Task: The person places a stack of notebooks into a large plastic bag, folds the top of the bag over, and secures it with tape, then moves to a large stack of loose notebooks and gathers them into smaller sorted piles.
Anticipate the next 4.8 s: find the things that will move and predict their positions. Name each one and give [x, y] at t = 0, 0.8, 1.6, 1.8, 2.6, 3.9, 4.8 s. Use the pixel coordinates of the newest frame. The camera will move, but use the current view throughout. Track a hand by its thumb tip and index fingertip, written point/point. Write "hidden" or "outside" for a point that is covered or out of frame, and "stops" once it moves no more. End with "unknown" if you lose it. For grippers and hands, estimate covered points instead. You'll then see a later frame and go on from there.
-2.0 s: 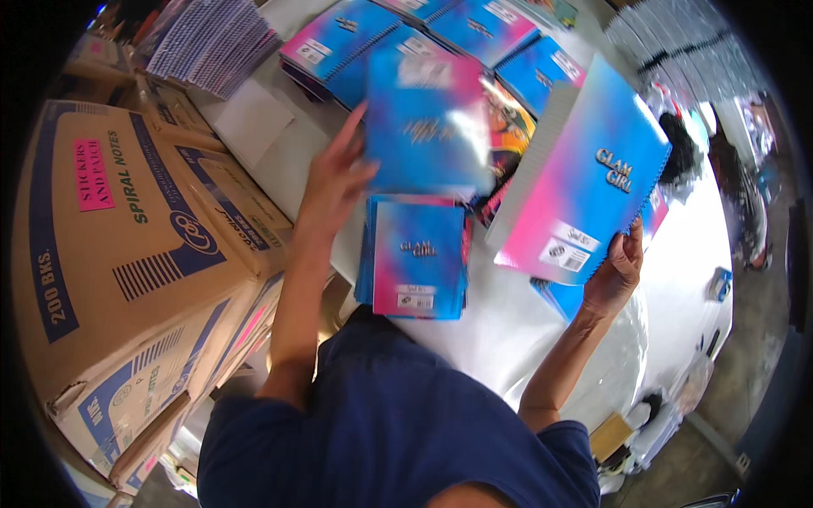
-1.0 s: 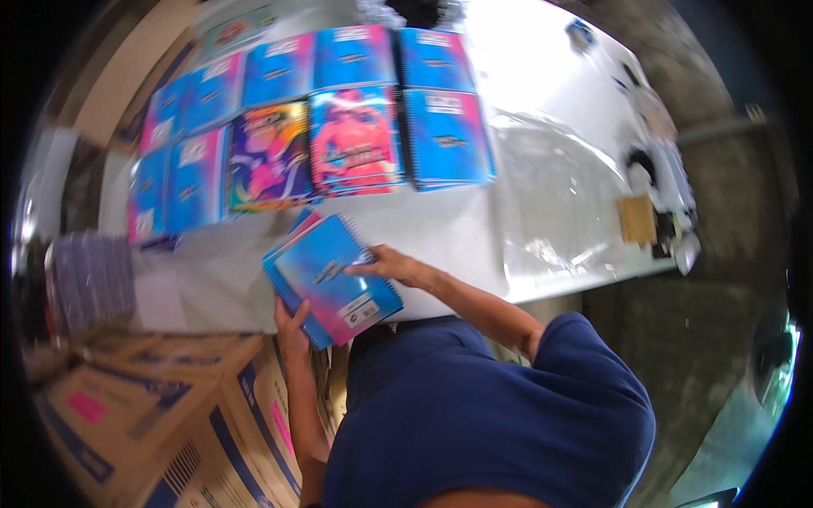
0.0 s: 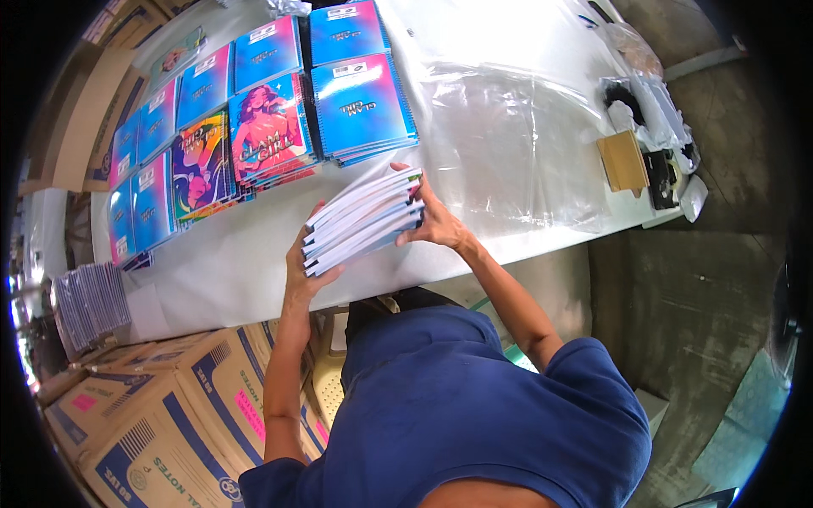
stack of blue and pink spiral notebooks: [363, 218] [367, 217] [371, 200] [470, 241] [623, 229] [544, 151] [549, 148]
left hand: [342, 267]/[321, 214] [335, 245]/[311, 200] [333, 235]/[325, 205] [424, 204]/[431, 173] [538, 215]/[542, 188] [550, 251]/[564, 229] [510, 187]/[486, 171]
right hand: [392, 245]/[398, 159] [395, 238]/[397, 182] [399, 234]/[416, 182] [504, 251]/[492, 224] [638, 241]/[617, 224] [550, 151]/[550, 143] [576, 174]/[582, 165]

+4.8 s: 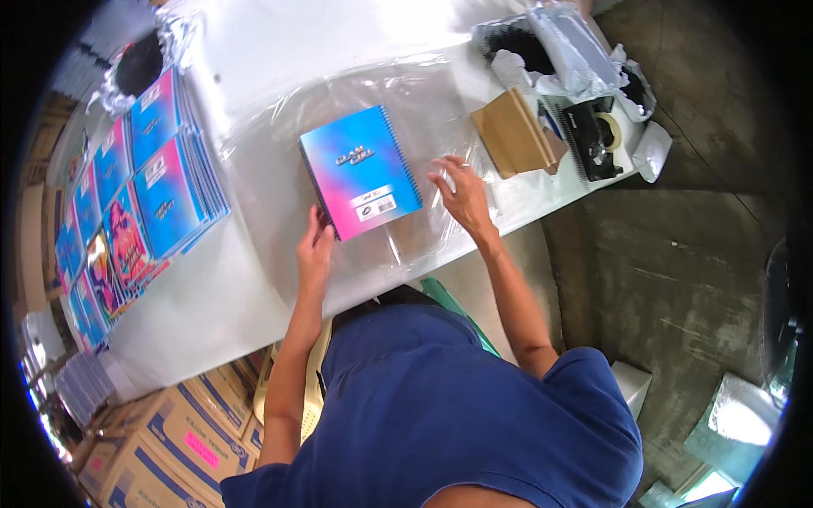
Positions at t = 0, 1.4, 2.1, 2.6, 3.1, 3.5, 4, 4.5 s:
clear plastic bag: [356, 184] [363, 170] [367, 168] [365, 167] [368, 164] [377, 167] [367, 167] [368, 164]
left hand: [332, 226]/[314, 208] [342, 171]/[324, 147] [356, 179]/[343, 148] [394, 174]/[358, 136] [375, 171]/[368, 154] [376, 163]/[377, 155] [370, 162]/[374, 155] [371, 174]/[354, 154]
right hand: [434, 175]/[445, 158] [389, 233]/[384, 222] [386, 214]/[396, 204] [421, 206]/[426, 210] [410, 188]/[415, 171] [491, 168]/[491, 161] [389, 166]/[392, 161] [422, 162]/[411, 149]

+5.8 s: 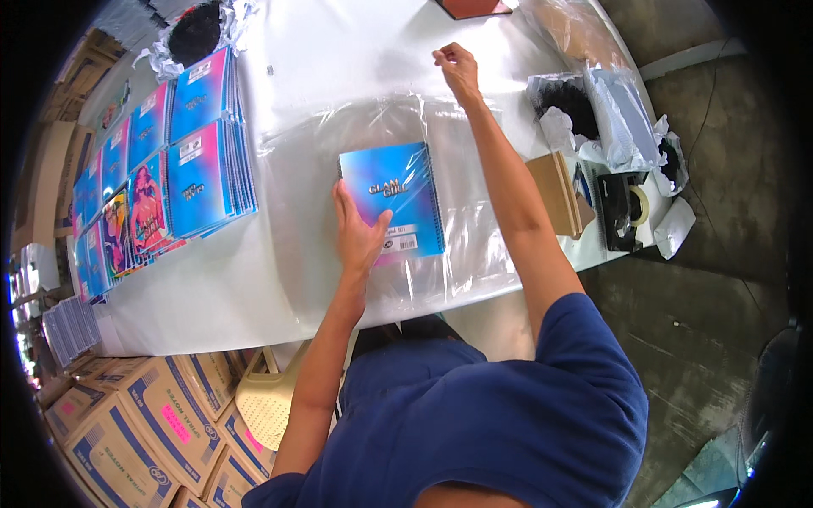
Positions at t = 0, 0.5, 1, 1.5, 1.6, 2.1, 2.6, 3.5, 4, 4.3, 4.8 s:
clear plastic bag: [396, 203] [396, 206] [401, 204] [381, 206] [380, 207] [369, 206] [388, 205] [388, 204] [385, 207] [381, 210] [376, 213]
left hand: [387, 212]/[340, 179] [382, 212]/[340, 178] [377, 204]/[337, 180] [347, 211]/[313, 189] [343, 211]/[309, 191] [332, 213]/[298, 194] [362, 207]/[327, 182] [388, 202]/[337, 178] [327, 226]/[276, 211] [309, 264]/[274, 249] [312, 272]/[280, 249]
right hand: [435, 54]/[436, 56] [403, 231]/[394, 206] [448, 226]/[439, 202] [622, 181]/[636, 157] [621, 182]/[634, 155] [638, 182]/[630, 156] [643, 160]/[648, 146] [401, 287]/[392, 277] [401, 222]/[388, 208] [394, 223]/[384, 209] [389, 222]/[383, 207]

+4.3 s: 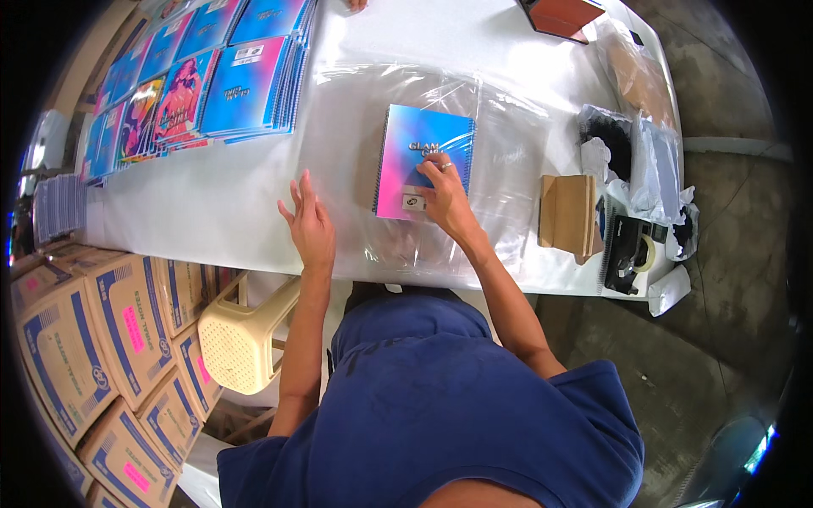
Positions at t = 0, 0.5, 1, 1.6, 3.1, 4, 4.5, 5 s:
left hand: [327, 200]/[298, 174] [327, 209]/[306, 175] [397, 243]/[425, 218] [404, 147]/[446, 154] [431, 151]/[469, 145] [398, 136]/[467, 97] [411, 142]/[470, 99] [427, 151]/[484, 108]
right hand: [424, 188]/[420, 171] [419, 186]/[419, 169] [398, 188]/[406, 183] [421, 196]/[423, 197] [457, 206]/[434, 186] [636, 286]/[629, 282] [622, 308]/[625, 316] [434, 166]/[450, 164]

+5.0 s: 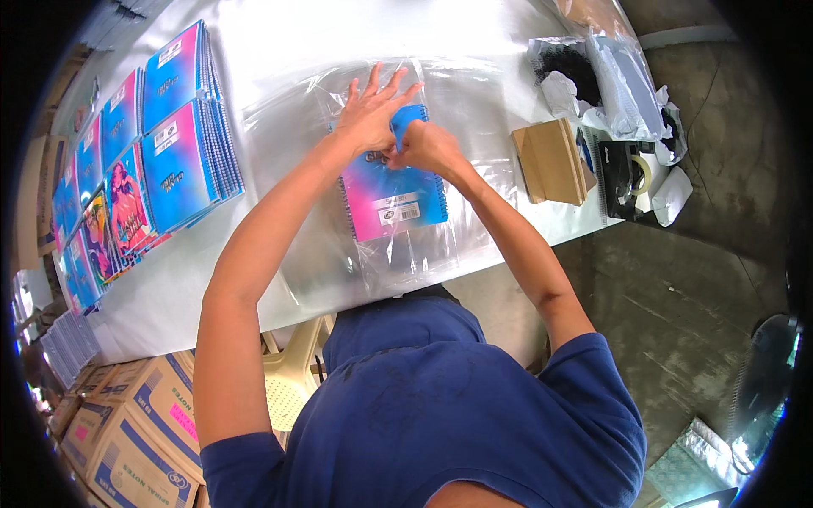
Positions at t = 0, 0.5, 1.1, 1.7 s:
stack of blue and pink spiral notebooks: [389, 174] [391, 170] [398, 179] [412, 176]
clear plastic bag: [391, 178] [393, 173] [398, 186] [421, 176]
left hand: [381, 151]/[422, 85] [371, 130]/[345, 76] [376, 207]/[351, 139] [345, 231]/[301, 168]
right hand: [394, 166]/[409, 156] [409, 175]/[441, 154] [427, 209]/[457, 127] [475, 217]/[498, 151]

